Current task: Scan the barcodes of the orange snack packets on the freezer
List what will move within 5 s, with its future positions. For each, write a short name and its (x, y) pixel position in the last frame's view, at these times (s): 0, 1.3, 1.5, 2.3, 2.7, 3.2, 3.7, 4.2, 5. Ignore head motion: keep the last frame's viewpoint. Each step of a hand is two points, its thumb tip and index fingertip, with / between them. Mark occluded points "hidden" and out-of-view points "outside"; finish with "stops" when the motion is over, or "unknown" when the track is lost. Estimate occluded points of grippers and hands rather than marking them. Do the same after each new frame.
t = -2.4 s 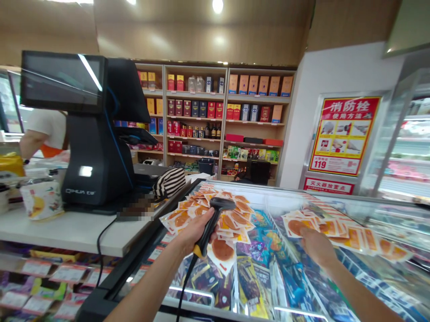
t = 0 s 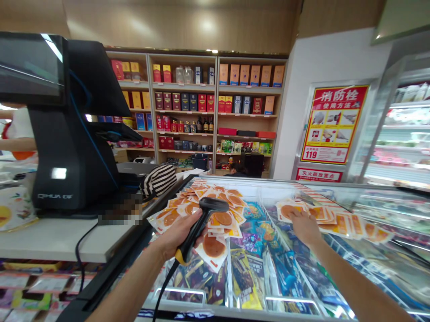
black and yellow barcode scanner: (200, 224) (203, 229) (222, 236) (228, 237) (204, 231) (174, 232) (148, 237) (171, 231) (225, 236)
orange snack packet: (222, 219) (250, 204) (256, 205) (260, 205) (287, 211) stops
orange snack packet: hidden hidden (203, 224) (203, 224) (203, 224) (203, 224) (198, 228) (230, 205) (260, 206)
left hand: (202, 210)/(205, 226) (206, 213)/(213, 230) (223, 220)/(227, 238) (229, 221)/(233, 239) (207, 216)/(211, 233) (178, 218)/(182, 232) (152, 221)/(161, 233) (175, 213)/(182, 229) (228, 221)/(231, 237)
right hand: (296, 220)/(287, 214) (263, 206)/(261, 212) (268, 207)/(264, 211) (272, 207)/(266, 210) (294, 206)/(289, 197) (266, 219)/(262, 213) (209, 239)/(206, 220) (239, 206)/(234, 205) (268, 207)/(263, 206)

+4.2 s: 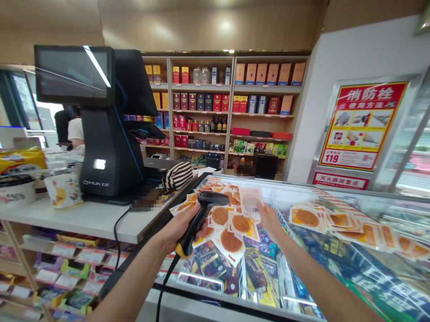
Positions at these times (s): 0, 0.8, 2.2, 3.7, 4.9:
black and yellow barcode scanner: (198, 220) (246, 231) (206, 223) (235, 223) (193, 230)
orange snack packet: (251, 202) (280, 205) (309, 219) (309, 219) hidden
orange snack packet: (242, 224) (242, 224) (242, 224) (279, 214) (306, 222)
left hand: (201, 205)/(206, 219) (249, 216)/(252, 232) (211, 209)/(213, 224) (237, 209)/(240, 225) (199, 214)/(202, 227)
right hand: (257, 204)/(251, 204) (286, 208)/(280, 206) (280, 221)/(278, 210) (285, 215)/(281, 208) (260, 235)/(248, 220)

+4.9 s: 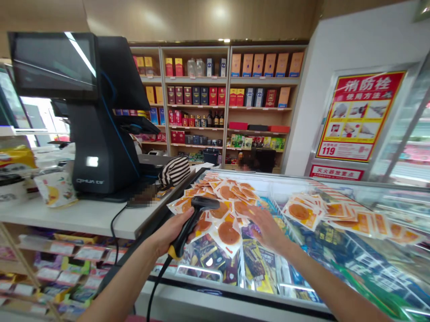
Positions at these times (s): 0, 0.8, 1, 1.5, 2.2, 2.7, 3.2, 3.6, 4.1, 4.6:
black and yellow barcode scanner: (190, 224) (215, 221) (224, 217) (230, 216) (206, 218) (186, 223) (197, 220) (221, 216) (231, 217) (202, 218)
orange snack packet: (228, 233) (266, 202) (273, 203) (276, 204) (297, 211) (296, 211) (296, 211) hidden hidden hidden
orange snack packet: (243, 208) (243, 208) (243, 208) (243, 208) (243, 208) (243, 209) (252, 201) (273, 201) (277, 203) (291, 208)
left hand: (196, 208)/(199, 221) (217, 205)/(222, 221) (226, 203)/(231, 216) (232, 201)/(237, 215) (210, 204)/(214, 216) (189, 207)/(193, 222) (200, 204)/(205, 219) (222, 201)/(229, 213) (232, 202)/(238, 215) (205, 204)/(210, 218)
right hand: (258, 227)/(246, 213) (276, 206)/(272, 206) (282, 207)/(280, 210) (287, 208)/(285, 213) (300, 222)/(289, 213) (255, 219)/(249, 207) (263, 204)/(261, 204) (287, 202)/(284, 202) (290, 205)/(288, 205) (292, 213)/(289, 210)

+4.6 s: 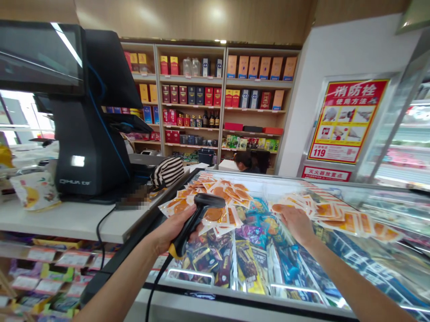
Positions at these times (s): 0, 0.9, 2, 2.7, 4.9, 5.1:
black and yellow barcode scanner: (193, 221) (160, 230) (216, 220) (202, 219) (224, 222) (226, 221)
orange snack packet: (215, 215) (211, 214) (260, 204) (281, 208) hidden hidden
orange snack packet: hidden hidden (236, 217) (236, 217) hidden (272, 206)
left hand: (197, 206)/(202, 220) (165, 213)/(171, 229) (217, 203)/(223, 218) (205, 204)/(210, 218) (225, 207)/(230, 223) (228, 207)/(233, 221)
right hand: (284, 214)/(281, 211) (222, 223)/(222, 209) (271, 203)/(268, 209) (283, 217)/(274, 209) unknown

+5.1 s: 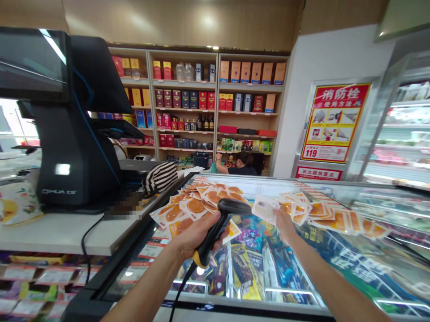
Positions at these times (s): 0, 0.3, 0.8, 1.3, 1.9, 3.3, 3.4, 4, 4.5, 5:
black and yellow barcode scanner: (218, 227) (203, 225) (187, 230) (166, 234) (180, 231) (191, 222) (191, 221) (196, 219) (195, 219) (219, 213)
orange snack packet: (265, 208) (277, 208) (274, 211) (274, 211) (274, 211) hidden hidden hidden hidden hidden
orange snack packet: (228, 231) (228, 231) (228, 231) (207, 233) (231, 219) (266, 208) (268, 205) (276, 197) stops
orange snack packet: hidden hidden hidden hidden hidden (237, 196) (237, 196) (237, 196) (250, 199) (263, 202)
left hand: (220, 212)/(225, 227) (206, 210)/(210, 224) (190, 215)/(197, 228) (170, 218)/(177, 234) (183, 214)/(189, 228) (195, 206)/(199, 221) (196, 207)/(199, 221) (199, 209)/(203, 221) (195, 210)/(201, 223) (219, 201)/(227, 212)
right hand: (274, 209)/(269, 206) (283, 209)/(274, 198) (266, 220)/(259, 207) (220, 244)/(215, 225) (246, 221)/(245, 223) (268, 216)/(262, 213) (269, 215)/(262, 210) (279, 212)/(272, 204) unknown

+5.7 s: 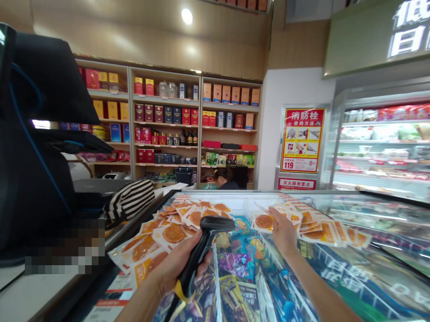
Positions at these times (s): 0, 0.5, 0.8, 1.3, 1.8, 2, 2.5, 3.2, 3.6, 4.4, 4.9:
black and yellow barcode scanner: (201, 250) (162, 264) (137, 281) (64, 320) (76, 321) (102, 316) (164, 283) (216, 277) (181, 265) (132, 281) (142, 286)
orange snack packet: hidden (185, 251) (185, 251) (147, 287) (171, 301) (210, 280) (246, 234) (262, 226) (268, 228) (269, 236) (269, 236)
orange snack packet: hidden hidden hidden hidden hidden hidden hidden hidden (224, 227) (208, 226) (214, 229)
left hand: (203, 231)/(213, 244) (163, 244)/(172, 265) (142, 256)/(153, 269) (72, 288)/(96, 299) (85, 288)/(102, 306) (110, 283)/(125, 306) (166, 258)/(176, 278) (216, 254)/(225, 276) (183, 242)/(190, 260) (135, 253)/(145, 273) (146, 258)/(157, 275)
right hand: (274, 220)/(268, 210) (274, 238)/(264, 229) (241, 241)/(235, 232) (157, 307)/(155, 268) outside/(176, 285) (214, 300)/(215, 274) (258, 238)/(254, 239) (275, 226)/(270, 224) (273, 228)/(267, 223) (221, 228)/(217, 220) (226, 225)/(224, 225)

